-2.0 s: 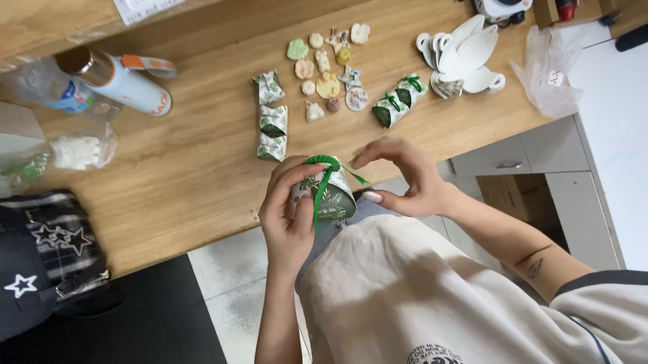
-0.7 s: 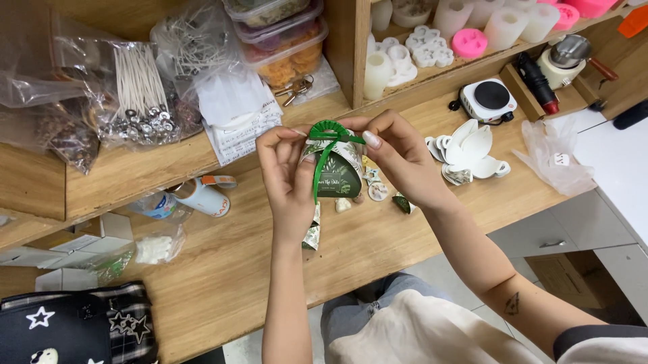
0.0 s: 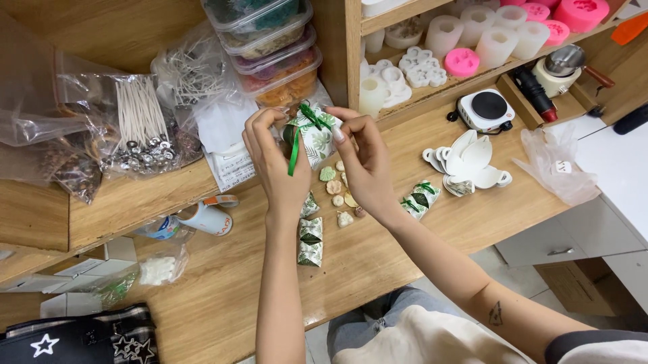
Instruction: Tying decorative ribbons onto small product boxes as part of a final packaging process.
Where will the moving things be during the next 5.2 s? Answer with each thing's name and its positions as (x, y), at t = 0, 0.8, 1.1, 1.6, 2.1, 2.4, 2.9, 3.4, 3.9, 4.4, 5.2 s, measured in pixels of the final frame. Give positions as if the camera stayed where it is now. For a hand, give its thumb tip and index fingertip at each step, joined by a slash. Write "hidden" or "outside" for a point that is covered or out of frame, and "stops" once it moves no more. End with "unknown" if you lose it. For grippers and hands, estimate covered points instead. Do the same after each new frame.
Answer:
leaf-patterned gift box: (312, 131) (310, 130) (312, 130) (307, 131) (307, 121) (306, 123) (301, 122) stops
left hand: (299, 132)/(279, 114) (291, 138)/(259, 114) (283, 142)/(269, 126) (289, 136)/(286, 141) (309, 142)/(310, 143) (320, 148)/(317, 129) (314, 146)/(314, 139) (312, 147)/(312, 137) (310, 148)/(310, 138) (312, 148)/(311, 138) (304, 141)/(306, 138)
right hand: (338, 134)/(340, 137) (329, 138)/(333, 136) (329, 140)/(334, 138) (329, 141)/(332, 138) (329, 141)/(331, 138) (333, 138)/(330, 137) (326, 138)/(332, 119) (330, 131)/(336, 128) (327, 138)/(331, 132) (321, 144)/(309, 120) (323, 146)/(309, 123)

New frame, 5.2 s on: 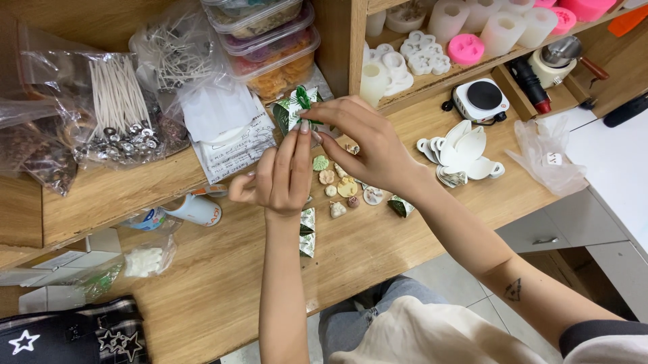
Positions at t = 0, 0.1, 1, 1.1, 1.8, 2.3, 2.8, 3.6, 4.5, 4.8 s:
green ribbon: (303, 103) (303, 104) (305, 117) (305, 118) (304, 115) (303, 111) (295, 107) (293, 103) (301, 111) (298, 121)
left hand: (301, 132)/(303, 128) (301, 131)/(300, 125) (300, 133)/(303, 136) (306, 136)/(306, 141) (309, 136)/(313, 136) (312, 139)/(311, 136) (313, 138)/(311, 139) (324, 141)/(308, 130) (297, 130)/(303, 127) (287, 138)/(286, 129)
right hand: (322, 137)/(307, 112) (320, 137)/(309, 111) (322, 126)/(306, 108) (321, 127)/(306, 113) (313, 123)/(306, 109) (308, 90)/(301, 84) (290, 74)/(286, 65) (301, 87)/(304, 74) (313, 146)/(313, 139) (309, 165)/(313, 129)

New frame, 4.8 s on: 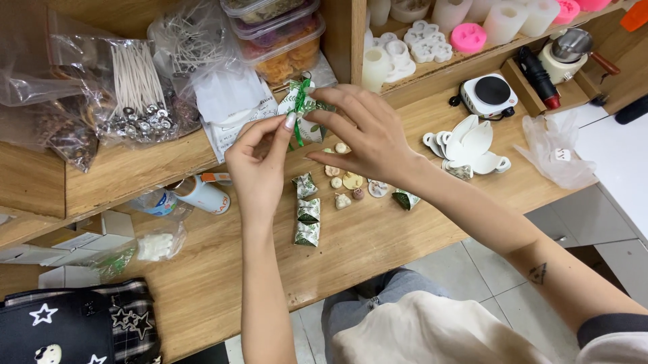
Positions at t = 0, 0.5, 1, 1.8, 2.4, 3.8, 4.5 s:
leaf-patterned gift box: (304, 109) (305, 102) (311, 93) (297, 142) (293, 234) (266, 282) (303, 260)
green ribbon: (300, 107) (304, 107) (319, 96) (302, 135) (283, 241) (256, 291) (293, 269)
bunch of keys: hidden hidden hidden (294, 89) (287, 109) (95, 188) (105, 181)
stack of paper receipts: (235, 129) (235, 129) (235, 129) (235, 129) (235, 129) (235, 129) (259, 116)
left hand: (289, 125)/(288, 116) (297, 123)/(294, 119) (326, 126)/(323, 119) (311, 156)/(312, 160) (266, 256)/(273, 254) (235, 311)/(241, 304) (270, 280)/(276, 273)
right hand: (309, 151)/(312, 114) (321, 136)/(317, 103) (323, 130)/(331, 90) (323, 178)/(326, 125) (323, 110)/(307, 92) (125, 179)/(119, 169) (281, 136)/(288, 86)

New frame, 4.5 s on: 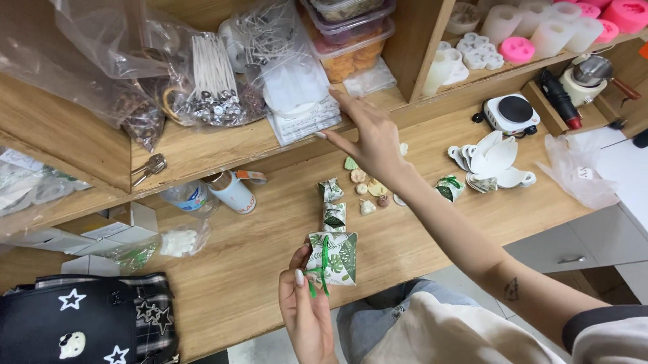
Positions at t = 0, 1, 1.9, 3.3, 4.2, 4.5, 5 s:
leaf-patterned gift box: (332, 258) (365, 98) stops
green ribbon: (322, 266) (365, 94) (361, 97) (363, 107) (363, 100) (364, 103) (365, 105)
left hand: (299, 276)/(306, 269) (371, 112)/(366, 113) (360, 116)/(359, 116) (353, 123)/(351, 122) (365, 117)/(357, 116) (355, 121)/(355, 109) (359, 124)/(357, 118)
right hand: (321, 136)/(334, 90) (379, 133)/(385, 91) (368, 128)/(383, 104) (369, 125)/(377, 114) (375, 118)/(379, 111) stops

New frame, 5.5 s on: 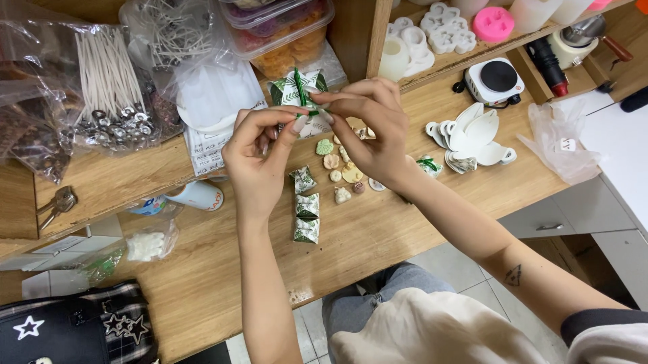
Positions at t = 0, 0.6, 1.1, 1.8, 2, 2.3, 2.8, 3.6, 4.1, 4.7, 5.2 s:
left hand: (301, 123)/(297, 122) (275, 114)/(272, 115) (285, 138)/(284, 136) (287, 139)/(286, 138) (290, 139)/(289, 138) (320, 129)/(315, 129) (318, 114)/(315, 105) (301, 118)/(297, 110) (304, 122)/(300, 112) (302, 124)/(302, 116) (302, 126)/(303, 122)
right hand: (329, 116)/(331, 110) (338, 113)/(337, 109) (341, 102)/(343, 100) (332, 82)/(334, 84) (327, 80)/(330, 79) (328, 79)/(331, 79) (336, 99)/(338, 95) (326, 90)/(331, 85) (318, 129)/(321, 118) (317, 132)/(320, 123) (330, 118)/(319, 103)

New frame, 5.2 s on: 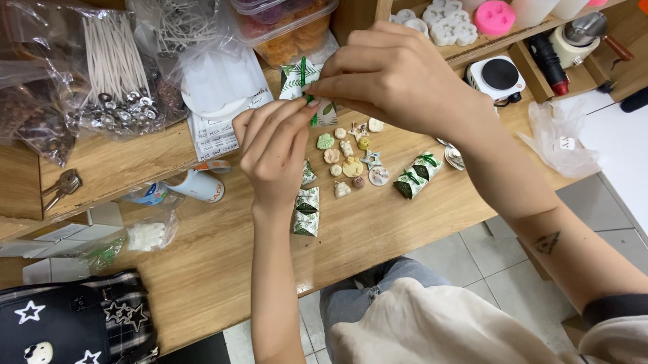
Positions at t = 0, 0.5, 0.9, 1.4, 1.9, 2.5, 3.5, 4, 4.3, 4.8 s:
green ribbon: (306, 91) (302, 92) (302, 88) (309, 92) (306, 88) (294, 88) (285, 97) (285, 97) (288, 87) (287, 85)
left hand: (307, 113)/(307, 108) (296, 118)/(298, 113) (296, 111)/(287, 110) (304, 118)/(298, 114) (302, 112)/(281, 103) (294, 114)/(271, 109) (285, 110)/(257, 122) (285, 110)/(258, 125) stops
right hand: (334, 103)/(324, 87) (328, 108)/(322, 91) (318, 99)/(321, 98) (336, 105)/(335, 108) (322, 107)/(331, 108) (307, 106)/(292, 54) (298, 94)/(291, 81) (297, 89)/(284, 78) (292, 65)/(256, 63) (295, 80)/(269, 76)

